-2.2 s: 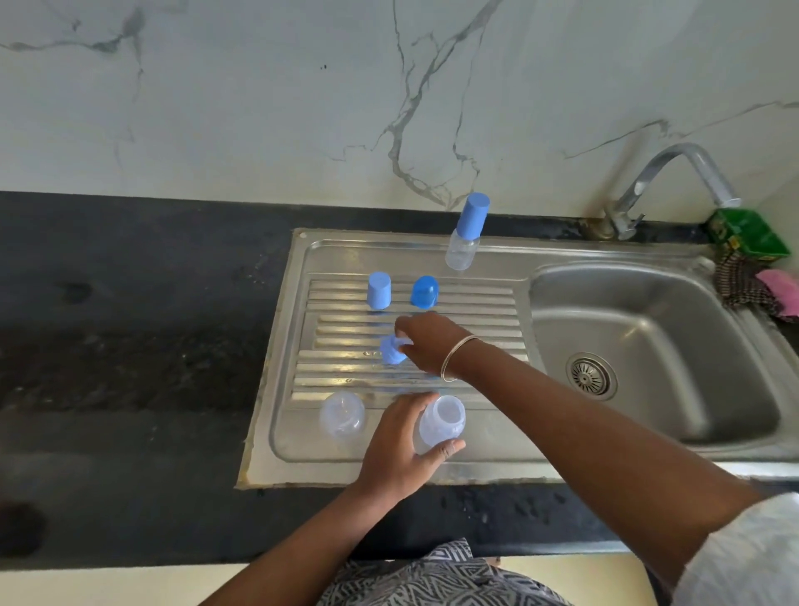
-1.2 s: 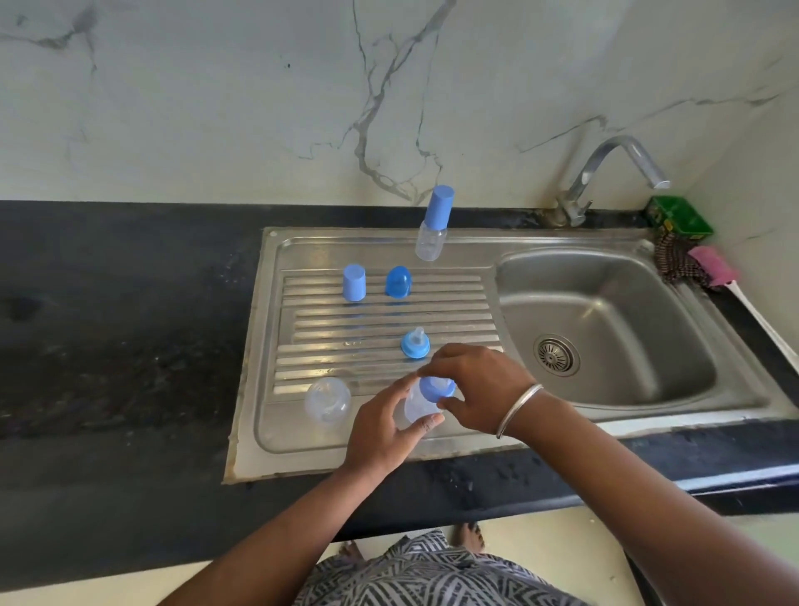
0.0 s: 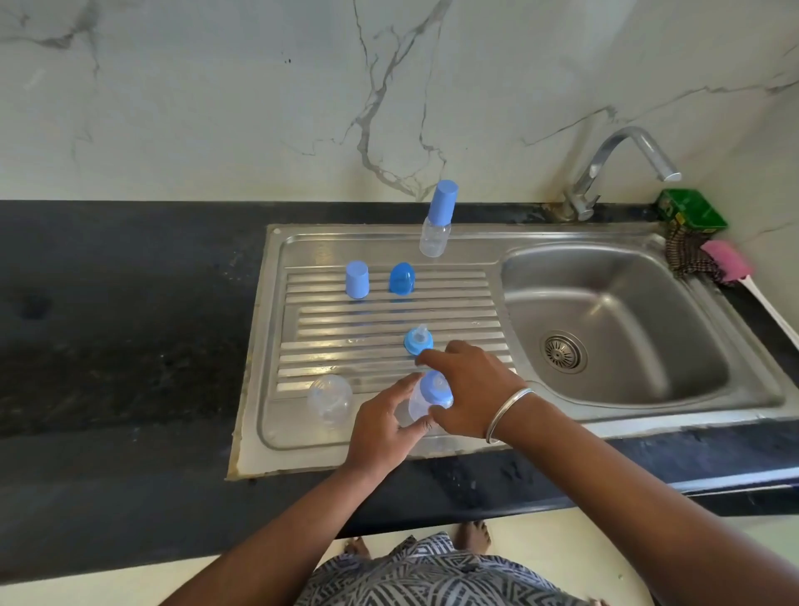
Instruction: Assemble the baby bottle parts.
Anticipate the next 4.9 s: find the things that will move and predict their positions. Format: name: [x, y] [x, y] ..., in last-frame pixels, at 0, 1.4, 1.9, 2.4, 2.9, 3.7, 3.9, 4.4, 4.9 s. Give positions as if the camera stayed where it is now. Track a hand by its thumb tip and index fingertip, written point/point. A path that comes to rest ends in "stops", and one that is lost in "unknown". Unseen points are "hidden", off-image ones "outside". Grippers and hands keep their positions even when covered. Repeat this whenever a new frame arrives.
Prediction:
light blue cylindrical cap: [357, 280] [357, 280] [357, 280] [357, 280] [357, 280] [357, 280] [357, 280] [354, 277] [384, 291]
right hand: [430, 407]/[417, 367] [429, 400]/[435, 382] [427, 393]/[445, 383] [424, 400]/[440, 391] [418, 403]/[424, 388] [426, 345]/[426, 361] [402, 316]/[404, 314] [354, 293]/[342, 258] [380, 302]/[377, 276]

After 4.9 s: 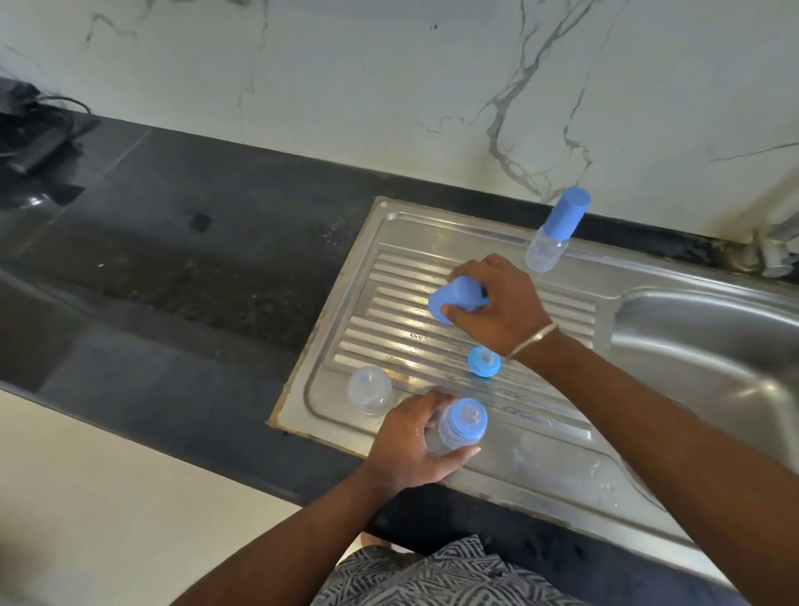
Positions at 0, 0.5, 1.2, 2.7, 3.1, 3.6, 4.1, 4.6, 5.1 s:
clear baby bottle: [448, 431] [447, 434] [445, 435] [447, 434] [450, 433] [453, 431] [472, 426] [488, 317] [487, 225]
light blue cylindrical cap: [456, 300] [491, 383] [469, 414] [475, 412] [478, 411] [478, 409] [472, 385] [504, 257] [499, 185]
left hand: [476, 446]/[461, 402] [475, 442]/[469, 399] [471, 442]/[469, 413] [472, 441]/[465, 413] [470, 441]/[466, 408] [465, 442]/[464, 411] [486, 424]/[476, 396] [483, 336]/[476, 303] [459, 384]/[451, 344]
right hand: [448, 311]/[453, 282] [483, 398]/[482, 366] [463, 420]/[464, 403] [461, 421]/[465, 408] [461, 424]/[473, 400] [459, 424]/[471, 389] [510, 426]/[478, 372] [482, 331]/[491, 290] [482, 236]/[500, 212]

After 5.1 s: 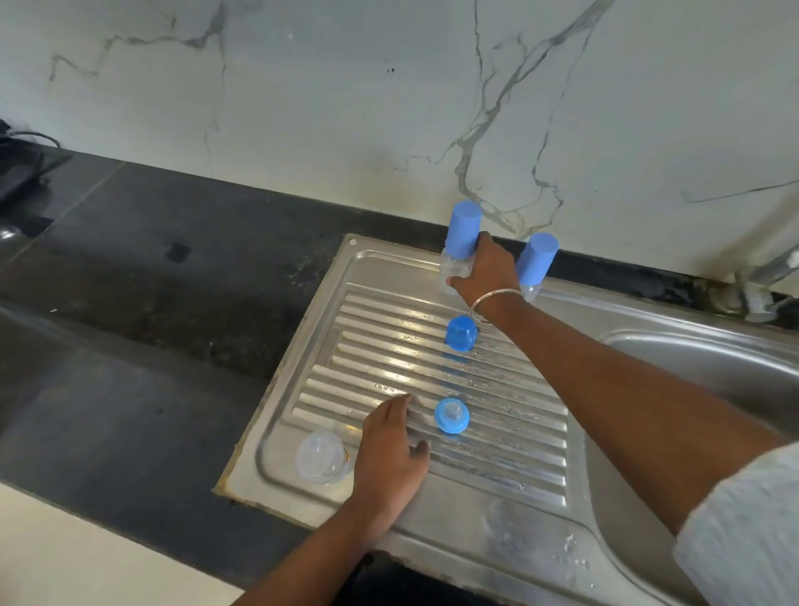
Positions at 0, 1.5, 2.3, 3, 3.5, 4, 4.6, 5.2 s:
clear baby bottle: [456, 267] [446, 285] stops
light blue cylindrical cap: [463, 230] [453, 248] stops
clear baby bottle: [321, 457] [317, 427] [383, 445] [384, 476] [377, 483] stops
bright blue nipple ring: [452, 415] [452, 415] [452, 415] [447, 423] [377, 467] [384, 476] [391, 466] [387, 471]
left hand: [424, 442]/[417, 396] [395, 472]/[391, 470] [392, 459]/[384, 417] [398, 493]/[392, 441] [399, 499]/[390, 466] [401, 506]/[397, 457] [405, 506]/[395, 451] [409, 514]/[397, 455]
right hand: [451, 279]/[470, 253] [305, 444]/[326, 402] [414, 445]/[425, 419] [447, 436]/[456, 414] [379, 483]/[365, 444] [389, 491]/[367, 457] [398, 479]/[373, 454] [363, 482]/[389, 443]

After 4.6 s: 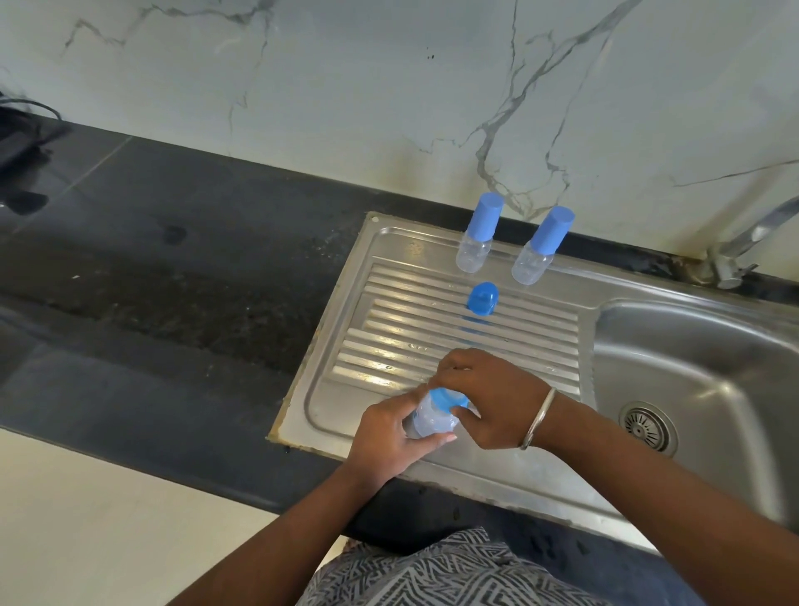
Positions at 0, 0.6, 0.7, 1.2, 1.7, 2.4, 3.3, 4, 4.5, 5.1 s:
blue dome cap: [482, 299] [482, 299] [482, 299] [482, 299] [482, 299] [482, 299] [482, 299] [482, 299] [481, 299] [477, 320]
right hand: [454, 411]/[428, 392] [423, 414]/[437, 385] [417, 417]/[441, 385] [418, 419]/[445, 388] [416, 417]/[446, 385] [418, 405]/[447, 383] [430, 420]/[437, 387] [437, 417]/[443, 377] [470, 333]/[480, 286] [464, 322]/[476, 302]

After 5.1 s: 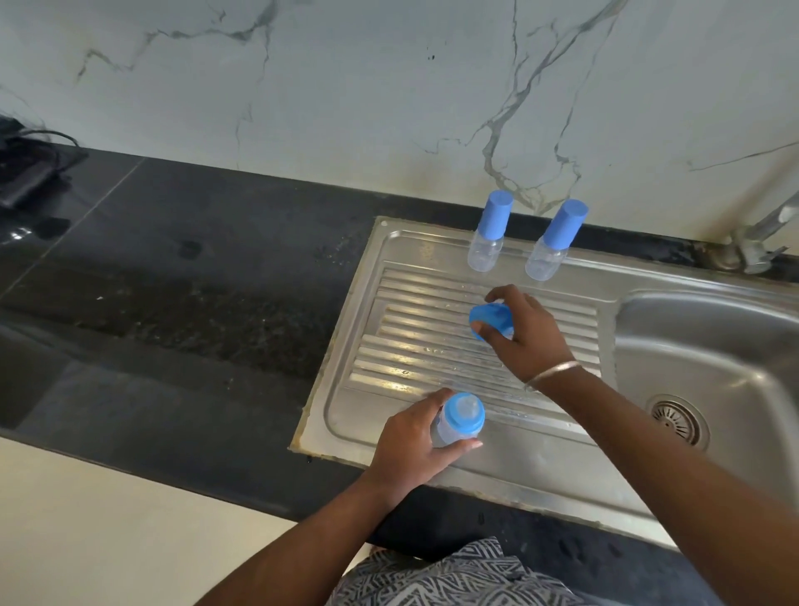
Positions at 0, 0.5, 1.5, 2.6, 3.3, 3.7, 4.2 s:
clear baby bottle: [448, 429] [445, 428] [446, 430] [445, 431] [447, 373] [435, 275] [427, 247]
blue dome cap: [492, 321] [475, 408] [457, 412] [466, 409] [451, 334] [443, 245] [430, 218]
left hand: [482, 442]/[460, 395] [482, 442]/[460, 393] [475, 446]/[456, 396] [476, 446]/[456, 405] [462, 376]/[448, 345] [420, 375]/[410, 338] [418, 382]/[409, 344]
right hand: [478, 324]/[489, 303] [471, 419]/[454, 384] [444, 408]/[449, 386] [441, 401]/[475, 400] [440, 391]/[447, 348] [428, 284]/[446, 260] [417, 252]/[440, 231]

